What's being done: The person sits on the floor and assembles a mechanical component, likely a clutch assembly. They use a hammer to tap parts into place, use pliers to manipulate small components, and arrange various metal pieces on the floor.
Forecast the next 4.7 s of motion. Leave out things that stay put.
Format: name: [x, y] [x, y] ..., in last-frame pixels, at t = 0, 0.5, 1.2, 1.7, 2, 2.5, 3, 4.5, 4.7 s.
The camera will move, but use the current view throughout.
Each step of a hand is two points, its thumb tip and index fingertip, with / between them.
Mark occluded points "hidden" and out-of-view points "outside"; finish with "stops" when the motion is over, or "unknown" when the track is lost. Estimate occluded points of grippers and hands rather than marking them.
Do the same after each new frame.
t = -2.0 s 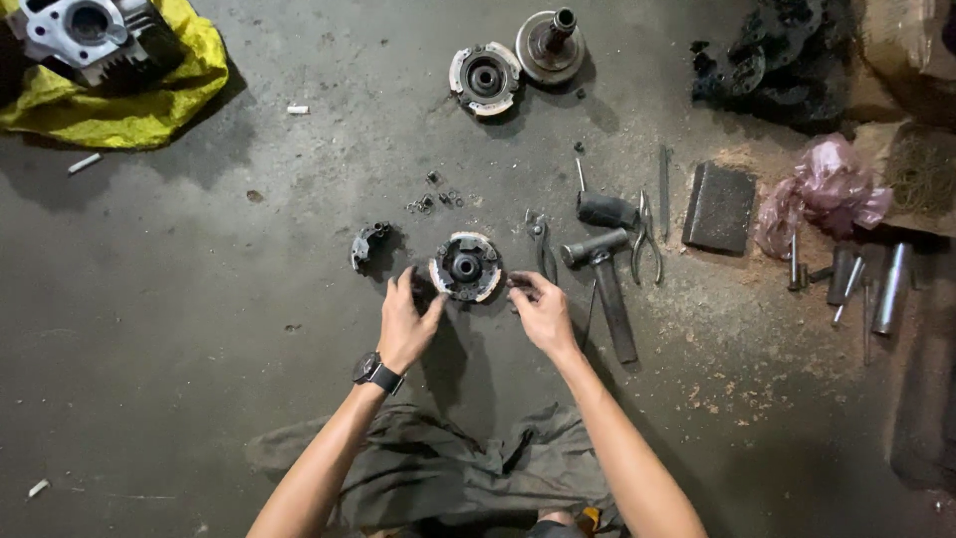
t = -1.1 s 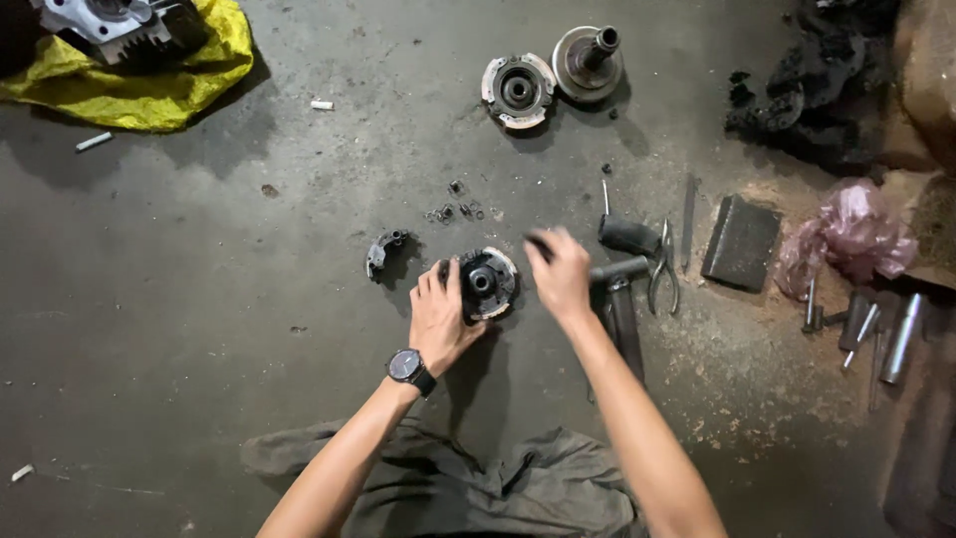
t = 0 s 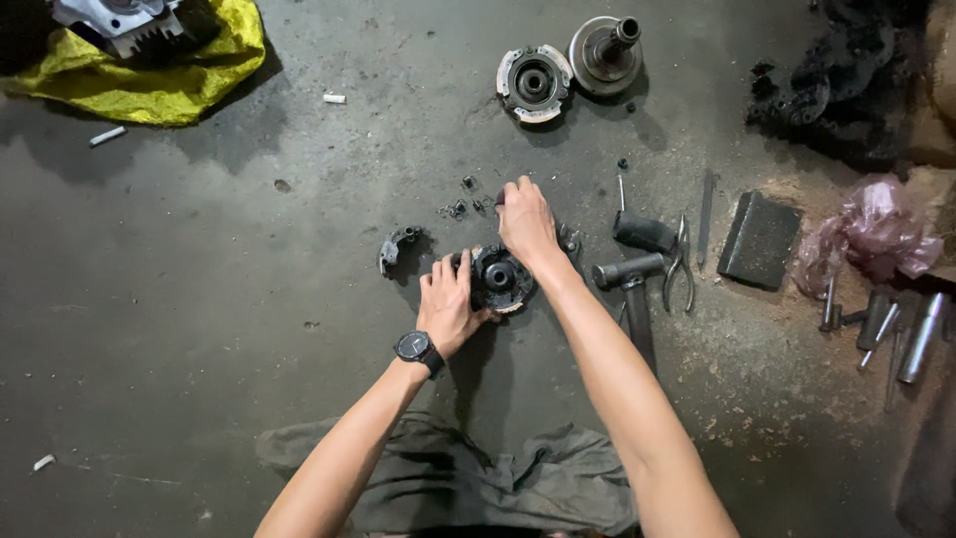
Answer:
right hand: [499, 205]/[505, 200] [539, 232]/[542, 223] [499, 248]/[504, 235] [521, 251]/[518, 243] [526, 251]/[520, 243] [491, 200]/[493, 188] [541, 253]/[547, 247] [472, 204]/[473, 192] [467, 214]/[471, 202]

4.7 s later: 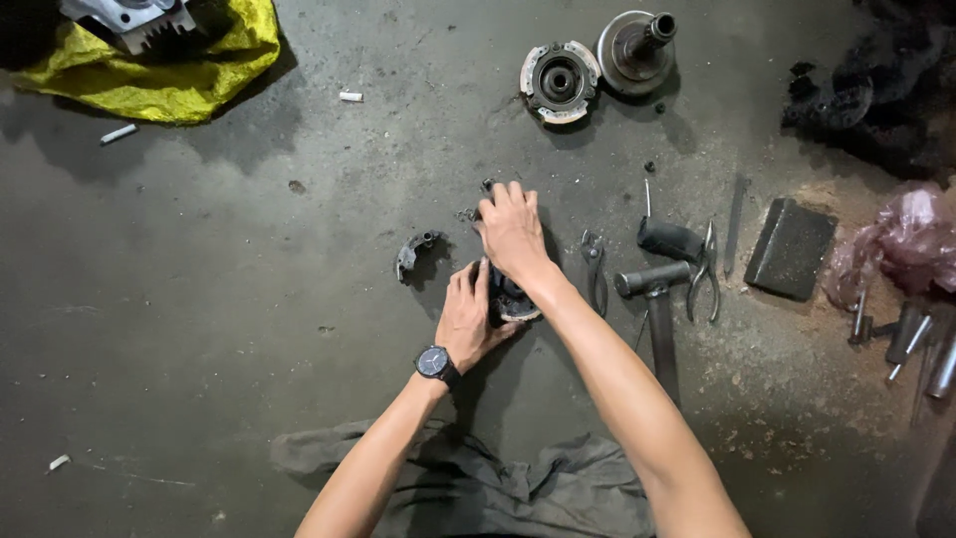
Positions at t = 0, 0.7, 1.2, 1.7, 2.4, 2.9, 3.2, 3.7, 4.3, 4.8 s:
round clutch shoe assembly: [512, 293] [527, 276] [532, 271] [533, 276] [529, 274] [519, 273] [518, 281] [538, 277] stops
slip-joint pliers: [595, 267] [595, 267] [595, 267] [595, 267] [595, 267] [595, 267] [595, 267] [602, 266] [612, 264] [534, 286]
left hand: [514, 326]/[482, 260] [452, 250]/[447, 227] [450, 209]/[451, 209] [475, 227]/[470, 216] [479, 271]/[475, 261] [479, 266]/[470, 264] [478, 272]/[472, 267] [488, 272]/[491, 259] [484, 257]/[489, 247] [485, 262]/[489, 251]
right hand: [479, 226]/[484, 215] [502, 279]/[500, 272] [499, 292]/[500, 282] [501, 279]/[502, 270] [501, 270]/[499, 259] [496, 269]/[494, 256] [497, 274]/[496, 260] [589, 243]/[607, 235] [586, 268]/[574, 282] [535, 283]/[538, 304]

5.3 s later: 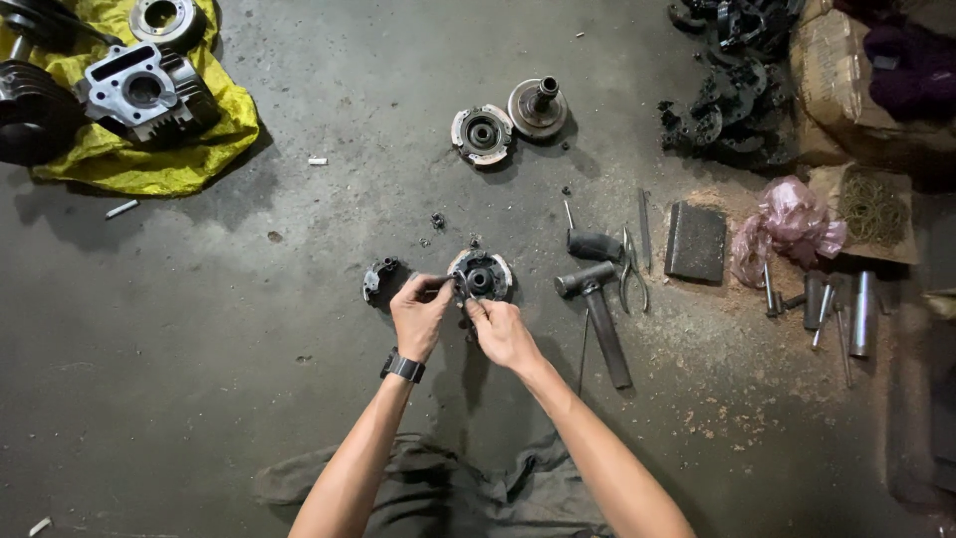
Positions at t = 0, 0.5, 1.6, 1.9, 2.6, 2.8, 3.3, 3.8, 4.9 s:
round clutch shoe assembly: [481, 279] [481, 279] [481, 279] [481, 279] [481, 279] [481, 279] [481, 279] [483, 283] [489, 312]
slip-joint pliers: [469, 302] [471, 299] [508, 283] [511, 284] [513, 283] [523, 280] [521, 280] [534, 266] [528, 312]
left hand: [448, 283]/[446, 281] [456, 286]/[450, 276] [466, 288]/[471, 292] [473, 309]/[475, 291] [479, 328]/[488, 308] [486, 307]/[485, 294] [487, 303]/[495, 300] [458, 277]/[457, 272] [486, 278]/[484, 273]
right hand: [469, 301]/[482, 321] [473, 298]/[476, 310] [486, 292]/[483, 290] [499, 294]/[491, 292] [500, 304]/[494, 304] [504, 297]/[503, 303] [503, 296]/[503, 302] [523, 273]/[519, 279] [528, 304]/[522, 310]

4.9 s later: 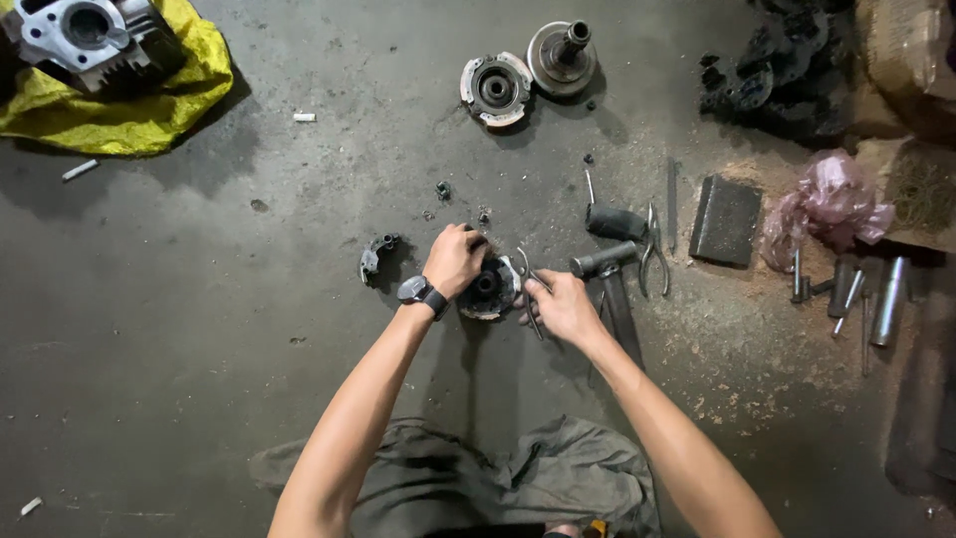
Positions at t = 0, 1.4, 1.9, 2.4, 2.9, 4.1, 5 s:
slip-joint pliers: [530, 290] [520, 276] [520, 272] [521, 268] [512, 206] [485, 227] [475, 234]
left hand: [483, 249]/[482, 243] [482, 266]/[486, 251] [479, 268]/[485, 251] [482, 267]/[486, 250] [491, 321]/[464, 246] [423, 197]/[423, 189] [455, 224]/[448, 215]
right hand: [530, 281]/[523, 286] [516, 258]/[516, 276] [512, 257]/[520, 273] [513, 258]/[523, 273] [510, 222]/[519, 235] [486, 228]/[482, 250] [474, 242]/[487, 258]

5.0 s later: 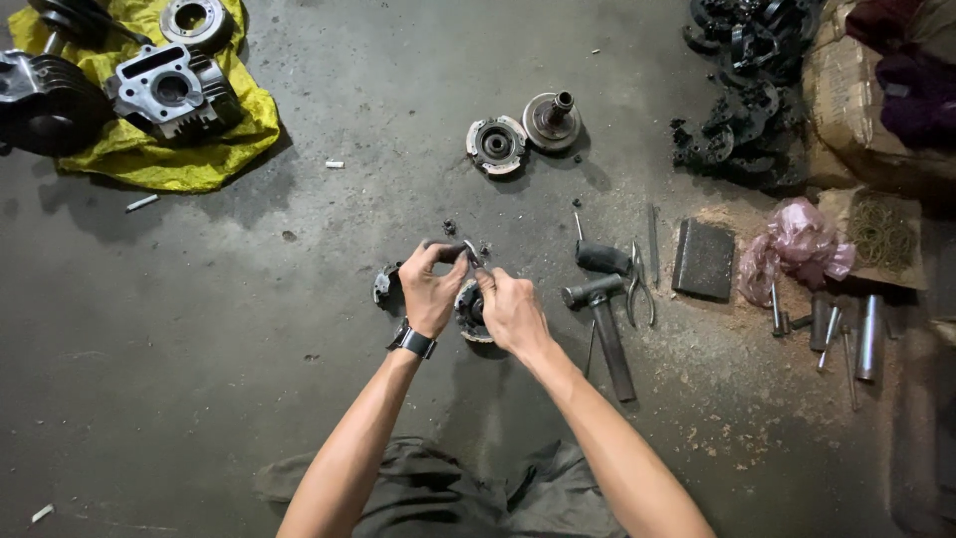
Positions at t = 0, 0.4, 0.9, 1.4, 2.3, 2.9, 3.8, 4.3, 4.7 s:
slip-joint pliers: [480, 266] [487, 272] [521, 300] [504, 285] [531, 282] [520, 314] [521, 323] [510, 325] [512, 324]
left hand: [462, 255]/[457, 247] [470, 261]/[464, 256] [457, 308]/[454, 295] [459, 290]/[463, 290] [471, 282]/[471, 288] [480, 282]/[474, 281] [486, 292]/[482, 286] stops
right hand: [479, 271]/[490, 288] [491, 277]/[496, 294] [518, 300]/[512, 307] [501, 293]/[498, 302] [523, 285]/[517, 297] [519, 306]/[513, 314] [522, 308]/[515, 320] stops

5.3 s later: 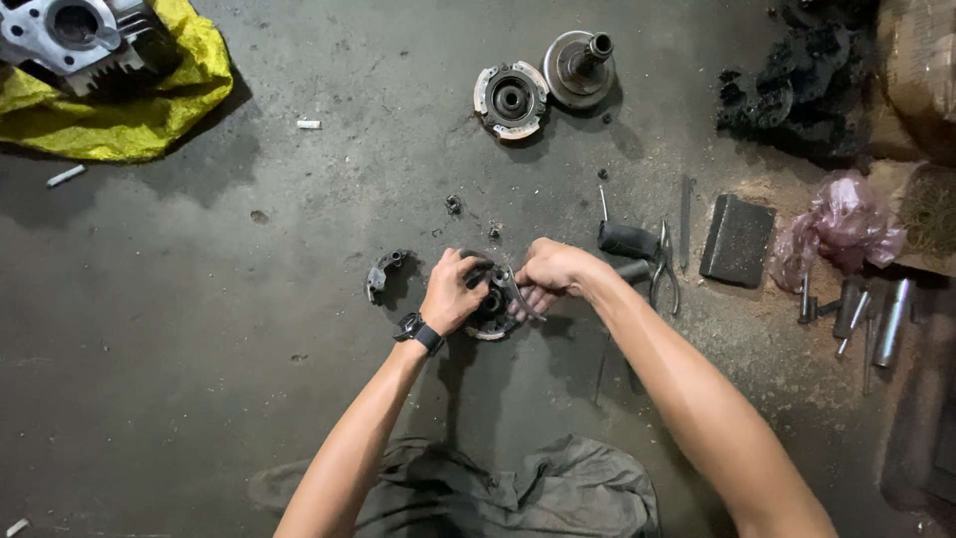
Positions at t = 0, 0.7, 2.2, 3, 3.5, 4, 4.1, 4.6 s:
slip-joint pliers: [517, 291] [522, 289] [532, 279] [534, 306] [520, 304] [522, 292] stops
right hand: [518, 275]/[515, 293] [520, 276]/[519, 292] [531, 262]/[528, 278] [536, 285]/[535, 298] [520, 280]/[517, 302] [518, 275]/[523, 297] stops

